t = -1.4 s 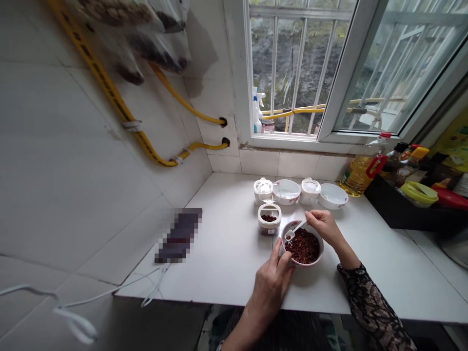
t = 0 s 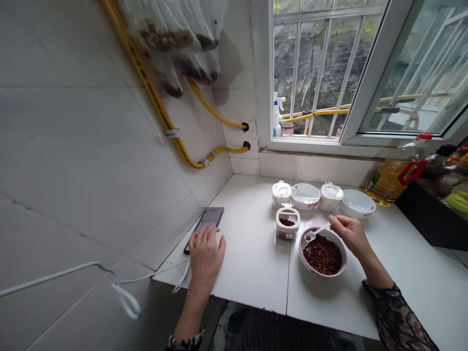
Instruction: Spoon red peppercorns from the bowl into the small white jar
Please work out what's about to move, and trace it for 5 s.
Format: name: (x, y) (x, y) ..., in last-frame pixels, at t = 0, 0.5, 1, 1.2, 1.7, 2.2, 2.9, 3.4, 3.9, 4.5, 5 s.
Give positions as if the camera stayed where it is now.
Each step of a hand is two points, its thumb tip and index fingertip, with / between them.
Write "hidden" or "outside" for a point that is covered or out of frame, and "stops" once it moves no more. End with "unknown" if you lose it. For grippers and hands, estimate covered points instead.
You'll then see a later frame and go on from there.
small white plastic spoon: (317, 232) (319, 228) (300, 216) (307, 214) (313, 237) (315, 238) (318, 233) (318, 219) (300, 218) (311, 245) (316, 237)
left hand: (220, 236)/(222, 230) (302, 284)/(317, 280) (306, 281)/(316, 268) (305, 279)/(314, 263) (303, 274)/(311, 258) (303, 273)/(307, 256) (303, 273)/(310, 261) stops
right hand: (326, 216)/(334, 232) (329, 213)/(335, 229) (312, 212)/(312, 222) (322, 210)/(319, 220) (317, 222)/(324, 237) (323, 220)/(332, 237) (325, 216)/(335, 233) (330, 207)/(335, 225) (311, 214)/(312, 224) (313, 228)/(326, 242) (323, 221)/(333, 236)

